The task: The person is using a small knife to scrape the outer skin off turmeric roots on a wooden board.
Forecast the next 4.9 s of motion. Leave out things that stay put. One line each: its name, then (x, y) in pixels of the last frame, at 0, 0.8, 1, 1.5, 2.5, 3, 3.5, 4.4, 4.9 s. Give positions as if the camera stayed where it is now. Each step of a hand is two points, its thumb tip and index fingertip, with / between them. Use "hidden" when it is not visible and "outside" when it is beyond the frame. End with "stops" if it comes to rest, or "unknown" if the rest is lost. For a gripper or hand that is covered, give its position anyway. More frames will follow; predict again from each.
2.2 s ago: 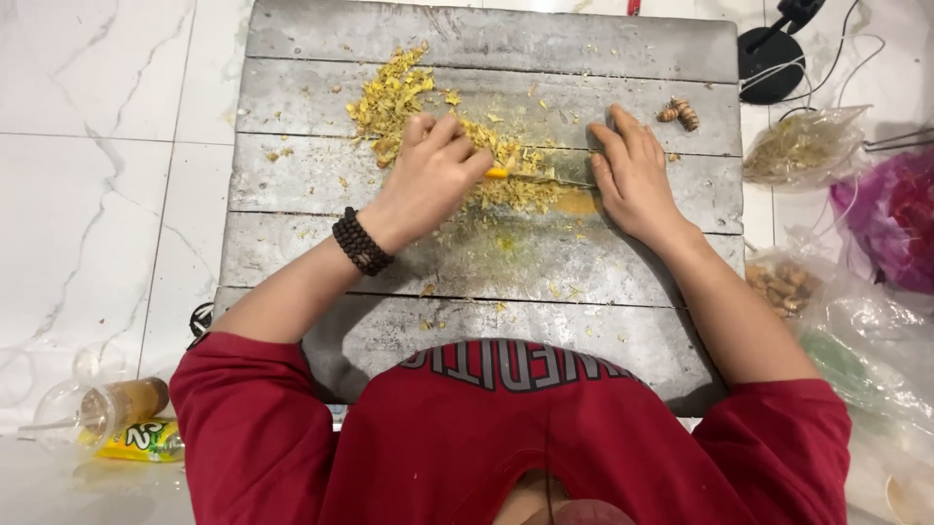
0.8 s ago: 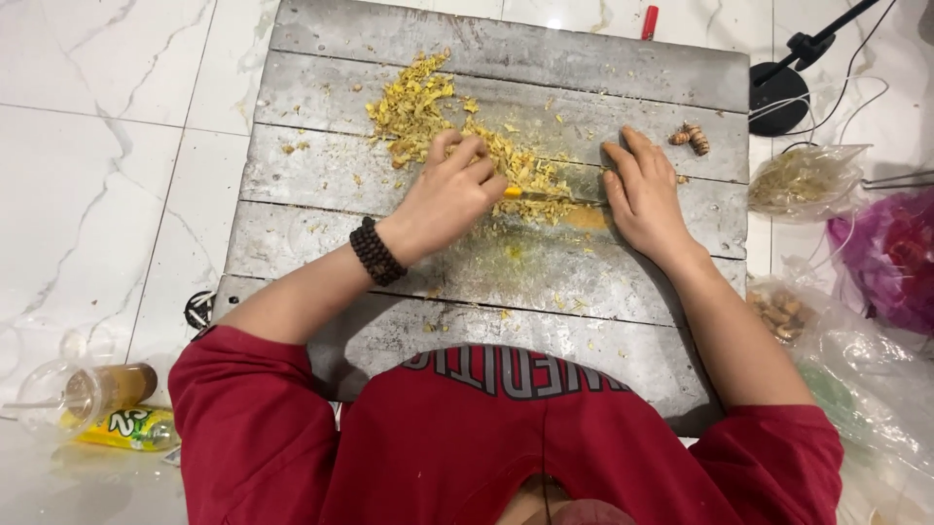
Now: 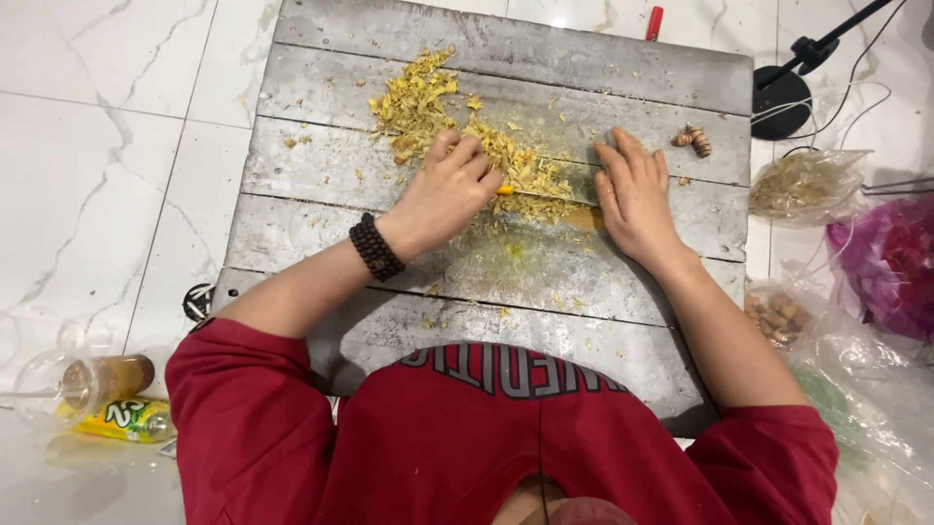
left hand: (491, 176)/(486, 182) (500, 186)/(498, 191) (502, 175)/(498, 185) (490, 181)/(490, 187) (511, 171)/(497, 169) (505, 180)/(493, 173) stops

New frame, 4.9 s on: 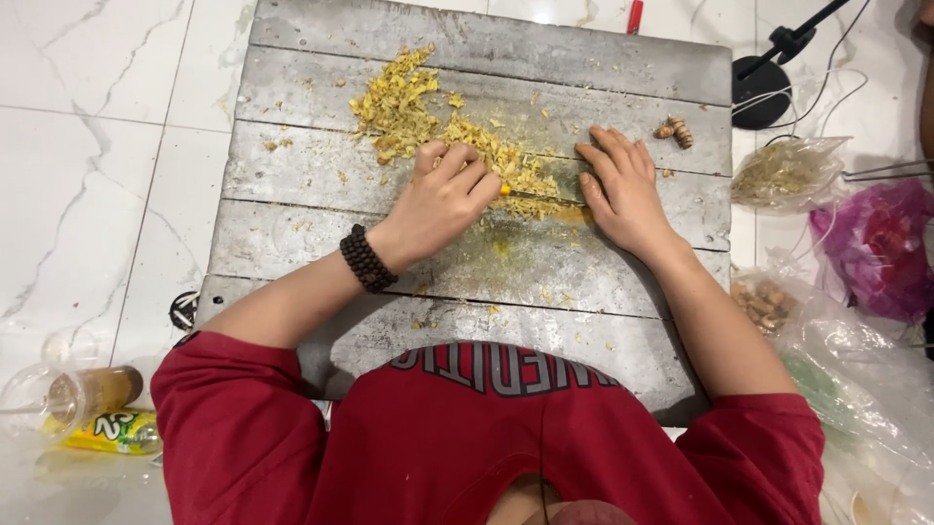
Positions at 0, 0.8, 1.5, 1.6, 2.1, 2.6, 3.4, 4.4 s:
small knife with yellow handle: (522, 194) (521, 191) (516, 192) (520, 187) (511, 194) (514, 184) (514, 180) (447, 123)
left hand: (497, 177)/(482, 190) (496, 166)/(485, 179) (494, 188)/(481, 177) (503, 179)/(483, 173) (479, 189)/(460, 181) (462, 166)/(456, 171) (465, 162)/(457, 165) (383, 107)/(384, 114)

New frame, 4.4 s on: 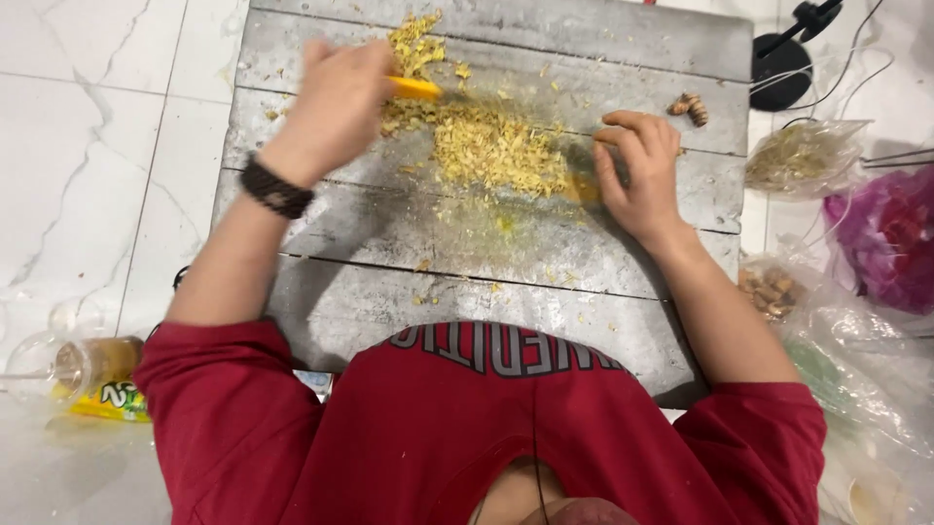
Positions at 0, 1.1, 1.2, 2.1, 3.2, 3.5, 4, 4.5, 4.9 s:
small knife with yellow handle: (455, 96) (523, 188) (515, 185) (512, 161) (537, 137) (538, 137) (532, 144) (529, 160) (515, 171)
left hand: (389, 77)/(390, 85) (466, 179)/(494, 172) (460, 173)/(479, 169) (467, 144)/(484, 131) (508, 108)/(519, 101) (514, 105)/(526, 99) (491, 115)/(508, 105) (488, 139)/(494, 127) (471, 165)/(475, 149)
right hand: (593, 147)/(596, 140) (593, 146)/(586, 125) (583, 156)/(587, 125) (582, 161)/(584, 127) (597, 166)/(591, 134) (592, 161)/(594, 132) stops

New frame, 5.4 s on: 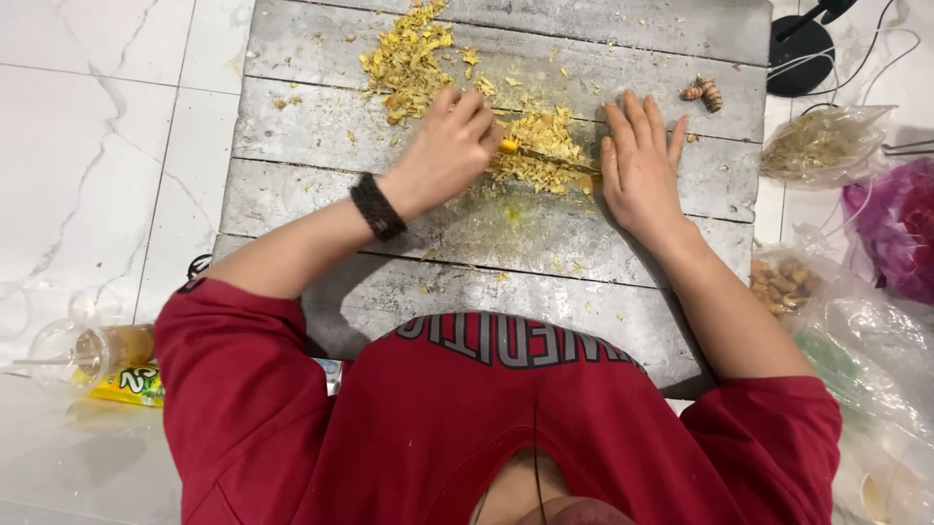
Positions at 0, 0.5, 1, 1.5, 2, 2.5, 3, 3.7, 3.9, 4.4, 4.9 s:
small knife with yellow handle: (527, 152) (528, 144) (533, 140) (547, 121) (552, 120) (531, 146) (539, 174) (529, 165) (527, 161) (528, 156) (530, 153)
left hand: (487, 142)/(487, 125) (492, 135)/(493, 119) (500, 125)/(493, 115) (524, 107)/(524, 90) (526, 103)/(522, 87) (498, 136)/(497, 120) (514, 173)/(518, 159) (493, 145)/(486, 147) (508, 153)/(486, 148) (500, 134)/(487, 145) (505, 140)/(488, 140)
right hand: (604, 142)/(612, 104) (607, 140)/(611, 105) (607, 141)/(612, 108) (611, 140)/(617, 98) (612, 138)/(619, 98) (597, 140)/(609, 93) (596, 143)/(604, 105) (585, 151)/(590, 104) stops

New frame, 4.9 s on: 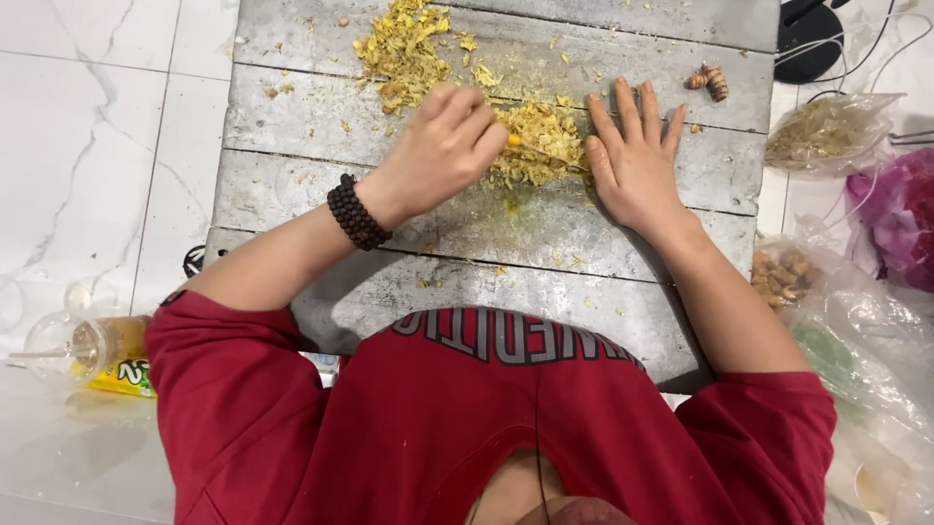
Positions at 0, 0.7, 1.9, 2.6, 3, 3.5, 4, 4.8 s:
small knife with yellow handle: (528, 146) (521, 147) (544, 127) (559, 116) (549, 120) (557, 107) (546, 113) (531, 145)
left hand: (502, 132)/(485, 133) (493, 131)/(485, 128) (525, 101)/(502, 98) (543, 70)/(540, 67) (534, 97)/(528, 90) (540, 76)/(539, 73) (528, 92)/(526, 81) (497, 125)/(489, 130)
right hand: (589, 141)/(594, 96) (589, 139)/(595, 96) (599, 139)/(599, 96) (601, 136)/(599, 93) (601, 134)/(605, 91) (603, 127)/(613, 85) (609, 126)/(618, 79) (583, 147)/(577, 102)

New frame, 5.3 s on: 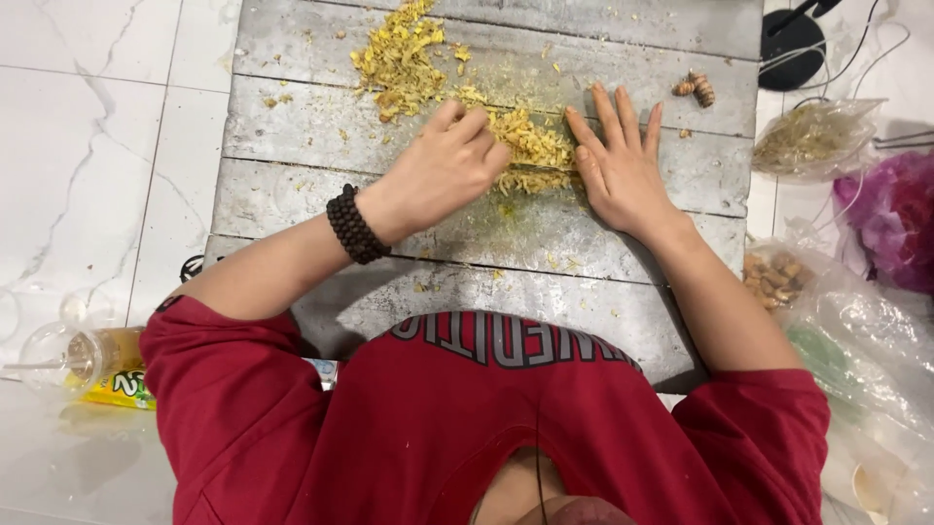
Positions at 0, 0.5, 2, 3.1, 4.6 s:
small knife with yellow handle: (522, 166) (515, 165) (519, 139) (528, 127) (518, 142)
left hand: (488, 161)/(483, 151) (486, 151)/(476, 150) (493, 119)/(483, 116) (508, 101)/(501, 95) (488, 134)/(479, 132)
right hand: (578, 151)/(571, 107) (570, 154)/(568, 109) (584, 142)/(593, 93) (585, 140)/(591, 98) (565, 159)/(572, 104)

